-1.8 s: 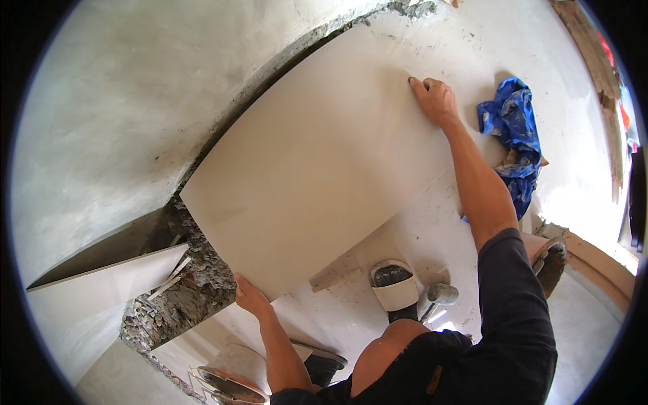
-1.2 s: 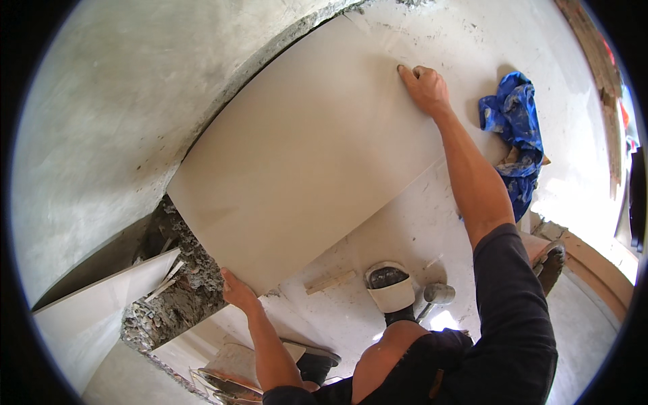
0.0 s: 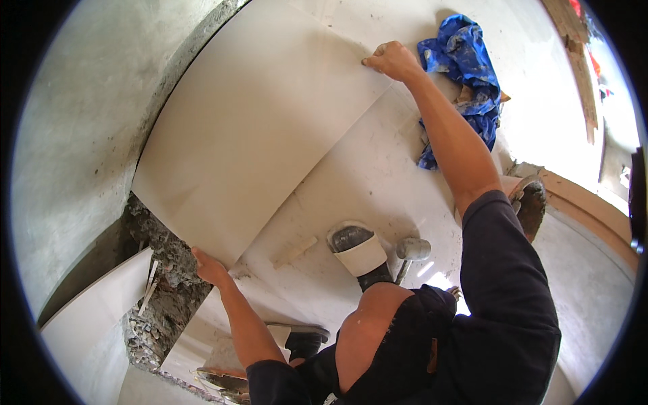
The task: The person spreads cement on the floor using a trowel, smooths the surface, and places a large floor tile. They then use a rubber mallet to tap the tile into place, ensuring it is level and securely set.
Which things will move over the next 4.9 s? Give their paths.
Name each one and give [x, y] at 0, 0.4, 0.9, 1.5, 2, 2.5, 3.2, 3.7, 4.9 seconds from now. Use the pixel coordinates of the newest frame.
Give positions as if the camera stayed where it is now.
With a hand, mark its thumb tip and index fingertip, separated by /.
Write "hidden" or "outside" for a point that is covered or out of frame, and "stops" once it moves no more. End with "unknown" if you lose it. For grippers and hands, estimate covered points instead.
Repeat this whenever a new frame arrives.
large beige floor tile: [248, 119] [250, 131] [248, 150] [247, 148] [250, 129] [250, 108] stops
rubber mallet with wooden handle: [409, 258] [409, 258] [409, 258] [409, 258] [409, 258] [409, 258] [400, 256] [382, 157] [297, 126]
left hand: [194, 248]/[203, 248] [195, 245]/[207, 255] [200, 241]/[211, 254] [204, 245]/[212, 258] [254, 196]/[217, 191] [261, 195]/[221, 184] [300, 162]/[256, 137] unknown
right hand: [365, 64]/[375, 62] [365, 63]/[376, 61] [370, 60]/[382, 65] [367, 61]/[380, 60] [298, 103]/[309, 68] [306, 97]/[314, 67] [390, 282]/[401, 277] [399, 217]/[405, 202] [353, 166]/[364, 156]

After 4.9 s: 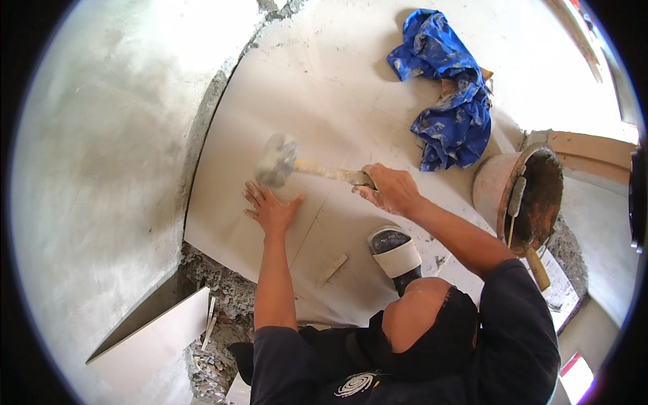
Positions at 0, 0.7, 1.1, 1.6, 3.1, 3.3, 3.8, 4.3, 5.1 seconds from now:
rubber mallet with wooden handle: [302, 167] [286, 126] [301, 102] [293, 127] [309, 203] [314, 205] [303, 175] [301, 81] [285, 68]
left hand: [305, 196]/[258, 177] [309, 195]/[265, 162] [315, 195]/[273, 160] [317, 193]/[275, 157] [265, 226]/[226, 198] [268, 226]/[228, 199] [285, 222]/[247, 190] [289, 218]/[273, 167] unknown
right hand: [357, 188]/[368, 176] [334, 149]/[356, 149] [333, 155]/[350, 156] [330, 170]/[343, 173] [340, 237]/[351, 229] [337, 233]/[351, 226] [315, 202]/[328, 203] [323, 146]/[336, 154] [315, 126]/[332, 135]

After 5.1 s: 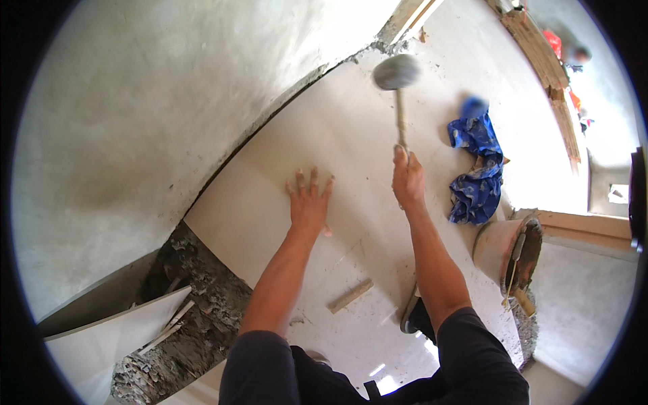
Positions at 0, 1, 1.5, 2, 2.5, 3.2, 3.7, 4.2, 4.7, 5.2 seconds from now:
rubber mallet with wooden handle: [399, 97] [426, 169] [409, 191] [416, 160] [405, 149] [403, 183] [391, 195] [360, 213] [356, 213] [372, 222]
right hand: [393, 156]/[394, 170] [410, 220]/[408, 225] [405, 232]/[403, 239] [414, 198]/[410, 209] [410, 183]/[407, 195] [401, 229]/[403, 239] [402, 238]/[404, 246] [380, 250]/[380, 255] [364, 254]/[367, 258] [379, 259]/[382, 271]

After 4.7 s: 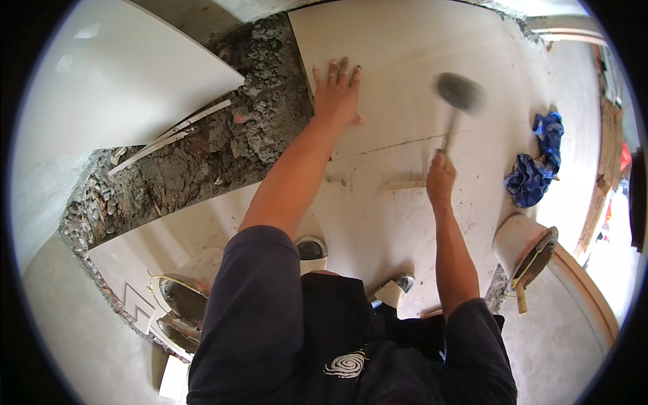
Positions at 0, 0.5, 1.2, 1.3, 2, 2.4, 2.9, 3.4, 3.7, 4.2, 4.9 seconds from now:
rubber mallet with wooden handle: [455, 111] [458, 130] [486, 124] [484, 125] [469, 125] [483, 124] [518, 86] [526, 94] [502, 85] [492, 111] [517, 102]
right hand: [441, 151]/[436, 160] [445, 167]/[436, 183] [470, 156]/[463, 165] [468, 157]/[461, 168] [457, 159]/[455, 170] [470, 153]/[467, 164] [492, 103]/[487, 117] [503, 109]/[494, 123] [497, 116]/[491, 127] [479, 141]/[476, 153] [497, 126]/[489, 138]

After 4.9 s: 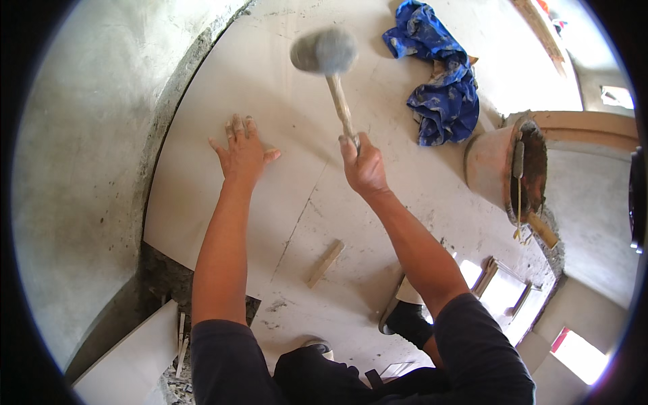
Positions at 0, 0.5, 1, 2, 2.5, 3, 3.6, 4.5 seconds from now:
rubber mallet with wooden handle: [332, 77] [307, 64] [320, 86] [263, 126] [258, 102] [273, 113] [313, 110] [327, 92]
left hand: [274, 153]/[247, 120] [274, 154]/[247, 120] [250, 208]/[214, 174] [254, 218]/[215, 184] [252, 222]/[216, 185] unknown
right hand: [339, 133]/[350, 145] [330, 127]/[346, 141] [339, 125]/[357, 130] [299, 165]/[316, 169] [299, 146]/[317, 151] [323, 151]/[340, 151] [348, 152]/[364, 154] [357, 138]/[370, 135]

